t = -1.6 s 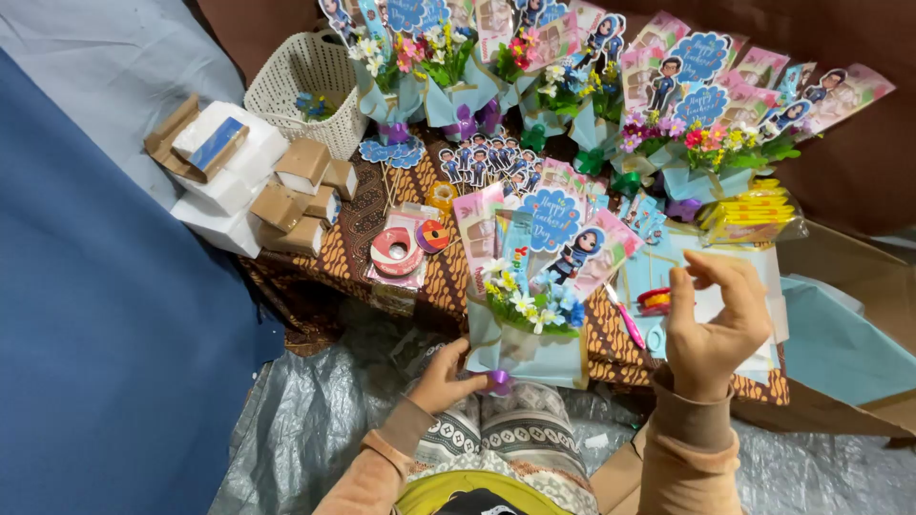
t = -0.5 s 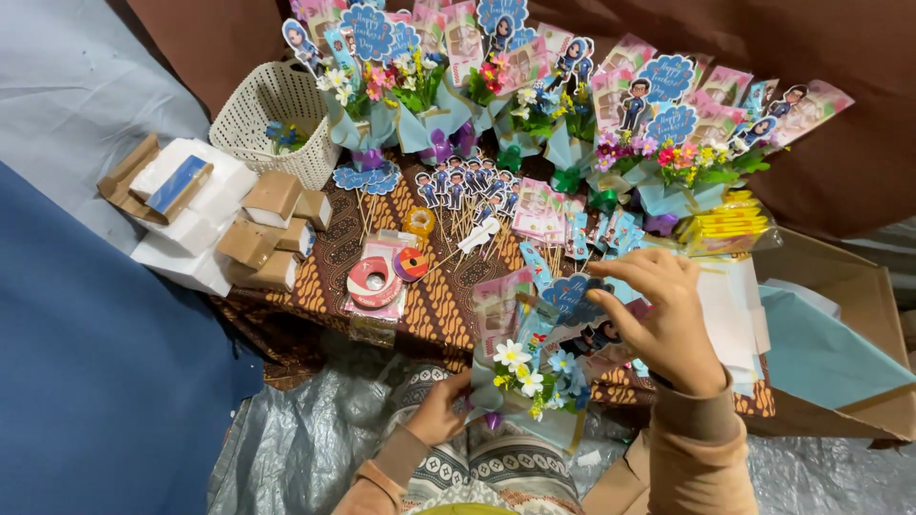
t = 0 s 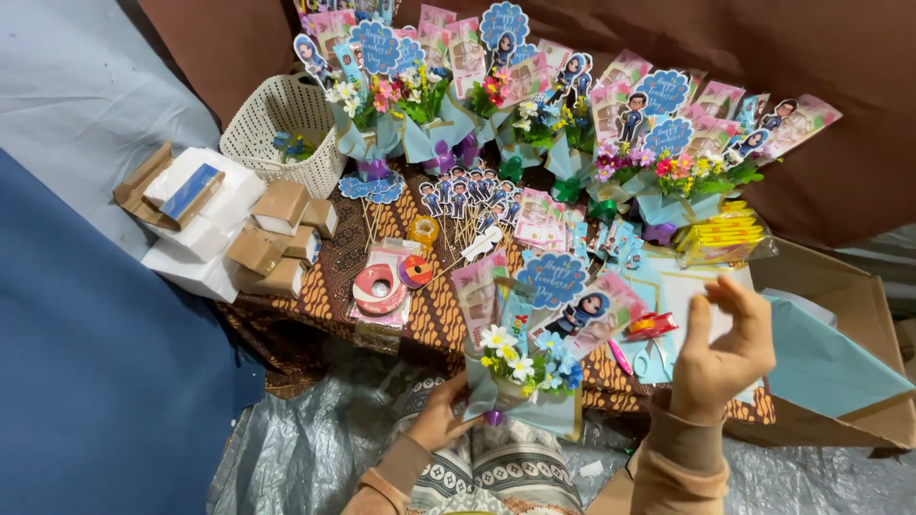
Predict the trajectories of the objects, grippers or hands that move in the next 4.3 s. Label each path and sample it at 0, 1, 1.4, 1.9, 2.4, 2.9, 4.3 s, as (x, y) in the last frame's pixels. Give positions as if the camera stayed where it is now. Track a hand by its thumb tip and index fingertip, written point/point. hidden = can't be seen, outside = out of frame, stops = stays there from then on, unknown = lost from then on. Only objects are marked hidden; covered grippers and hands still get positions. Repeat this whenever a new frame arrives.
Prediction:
flower and money bouquet in light blue wrap: (532, 351) (568, 286) (634, 168) (585, 173) (589, 280) (533, 372) (577, 115)
left hand: (488, 412)/(488, 372) (530, 385)/(526, 334) (497, 325)/(490, 310) (485, 323)/(489, 311) (486, 324)/(489, 311) (492, 302)/(499, 303) (486, 325)/(487, 310)
right hand: (704, 292)/(723, 277) (540, 374)/(563, 344) (587, 249)/(592, 262) (560, 249)/(575, 231) (558, 333)/(557, 316) (561, 465)/(559, 443) (548, 180)/(561, 167)

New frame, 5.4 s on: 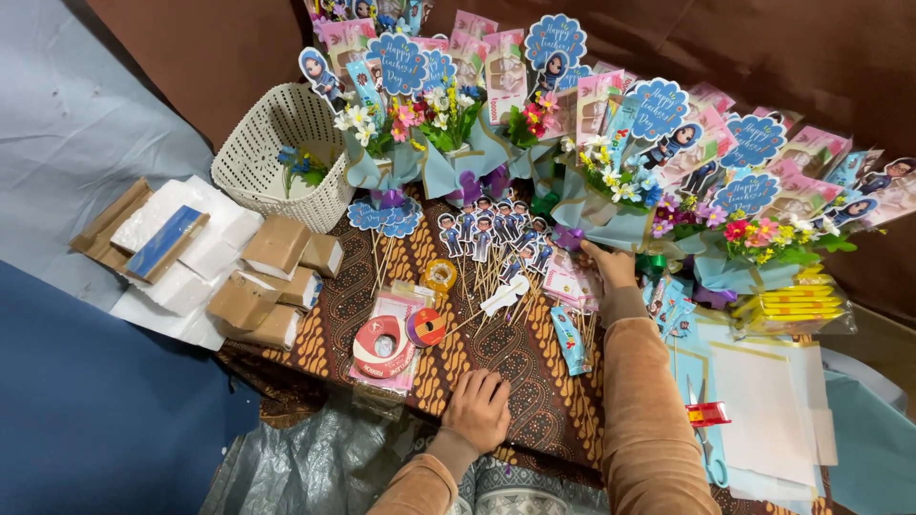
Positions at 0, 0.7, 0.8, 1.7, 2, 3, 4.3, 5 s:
blue snack packet on a stick: (568, 340) (568, 340) (568, 340) (568, 340) (572, 339) (672, 317) hidden hidden
white-backed character cutout on a stick: (504, 296) (504, 296) (504, 296) (504, 296) (504, 296) (504, 296) (503, 290) (512, 269)
right hand: (581, 242)/(592, 237) (618, 294)/(622, 284) (627, 331)/(628, 318) (575, 384)/(577, 383) (578, 387)/(580, 387) (674, 370)/(678, 372) (482, 325)/(487, 320) (510, 315)/(505, 315)

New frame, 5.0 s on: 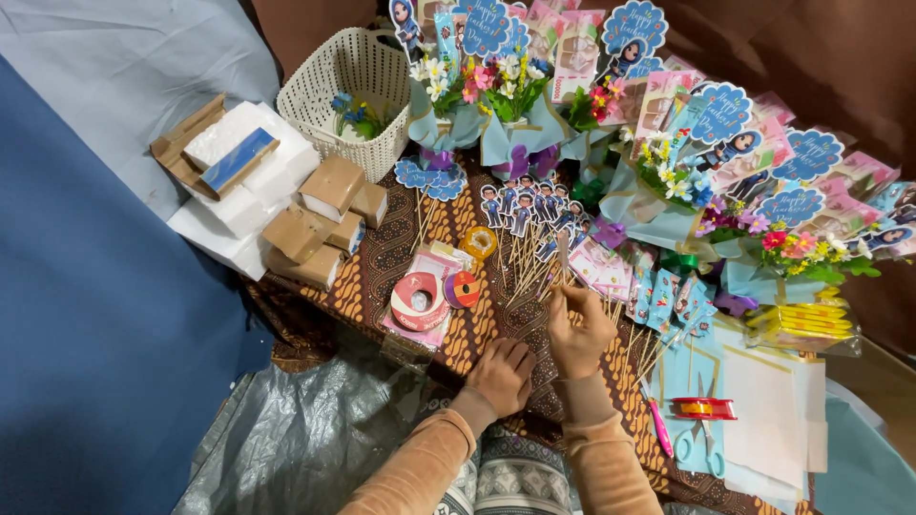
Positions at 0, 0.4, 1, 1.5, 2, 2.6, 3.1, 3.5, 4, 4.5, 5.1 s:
white-backed character cutout on a stick: (563, 246) (556, 192) hidden hidden hidden hidden hidden hidden hidden hidden hidden
left hand: (529, 373)/(529, 363) (531, 374)/(534, 359) (530, 373)/(534, 360) (531, 374)/(535, 360) (533, 373)/(536, 359) (534, 373)/(536, 359) (534, 373)/(536, 359) (551, 269)/(554, 264) (531, 239)/(530, 242) (521, 270)/(521, 265) (521, 276)/(521, 273)
right hand: (557, 289)/(554, 288) (543, 228)/(539, 222) (569, 275)/(574, 286) (547, 257)/(566, 256) (592, 268)/(586, 261) (578, 299)/(577, 302) (569, 276)/(568, 284) (556, 281)/(558, 284) (553, 277)/(556, 284) (553, 272)/(560, 271) (543, 279)/(543, 283)

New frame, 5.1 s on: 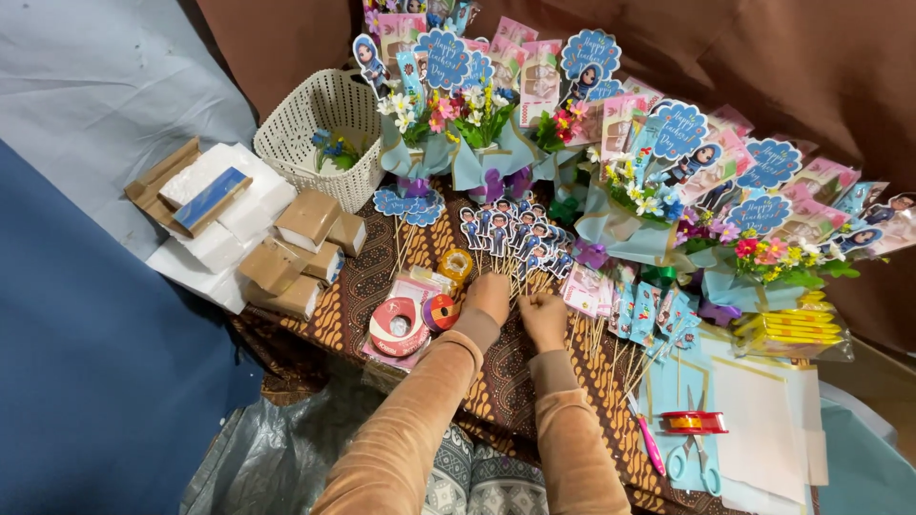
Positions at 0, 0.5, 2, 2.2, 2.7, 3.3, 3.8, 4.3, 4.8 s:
left hand: (495, 298)/(496, 295) (497, 293)/(497, 271) (534, 278)/(532, 274) (533, 280)/(532, 277) (528, 296)/(524, 295) (517, 278)/(512, 282) (519, 280)/(507, 257) (504, 267)/(494, 258) (510, 271)/(498, 255)
right hand: (521, 300)/(523, 305) (526, 295)/(535, 291) (526, 349)/(526, 339) stops

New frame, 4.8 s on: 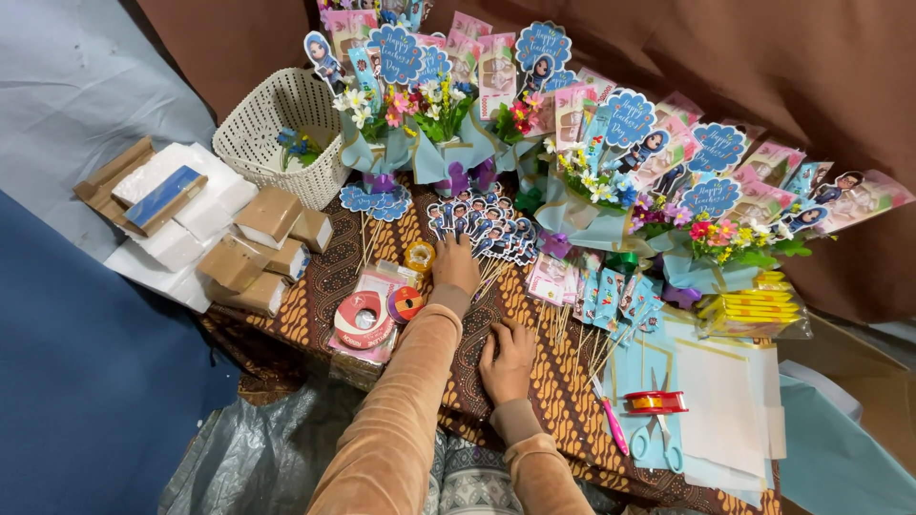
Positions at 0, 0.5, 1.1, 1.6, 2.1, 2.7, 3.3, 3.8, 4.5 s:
left hand: (477, 260)/(464, 245) (479, 258)/(465, 241) (483, 266)/(482, 259) (495, 268)/(491, 265) (497, 273)/(493, 266) (475, 260)/(478, 253) (473, 257)/(475, 251) (485, 247)/(489, 243) (504, 251)/(506, 245)

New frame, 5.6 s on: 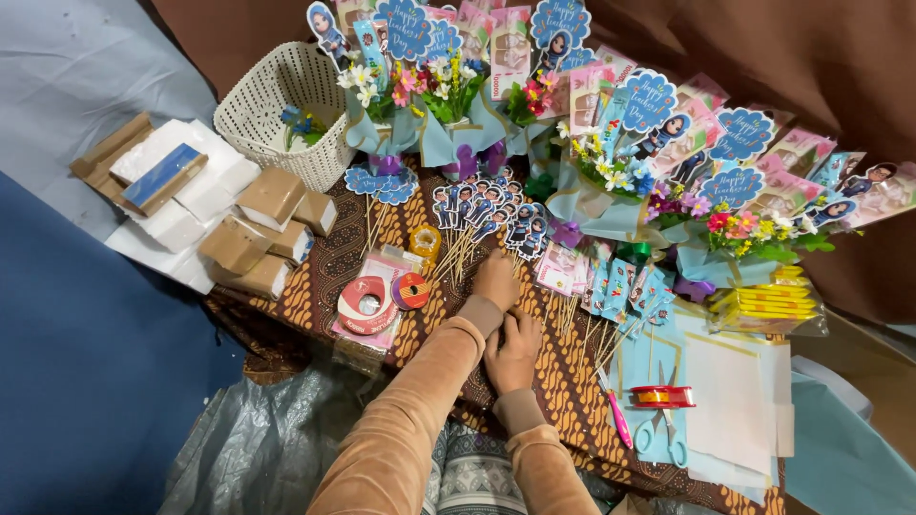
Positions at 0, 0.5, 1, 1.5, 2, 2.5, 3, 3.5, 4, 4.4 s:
white paper sheet: (727, 399) (727, 399) (727, 399) (727, 399) (727, 399) (727, 399) (727, 399) (812, 391) (813, 430) (790, 432)
left hand: (518, 281)/(510, 269) (470, 253)/(470, 230) (467, 238)/(469, 229) (499, 261)/(495, 248) (497, 491)/(497, 492) (499, 477)/(503, 468) (502, 360)/(497, 335) (502, 358)/(499, 337) (508, 355)/(503, 336) (507, 355)/(505, 342)
right hand: (499, 331)/(501, 321) (495, 327)/(497, 318) (495, 325)/(496, 317) (494, 326)/(496, 318) (506, 328)/(505, 319) (638, 437)/(640, 426) (730, 466)/(730, 464) (822, 446)/(827, 448) (823, 491)/(821, 494) (800, 486)/(801, 491)

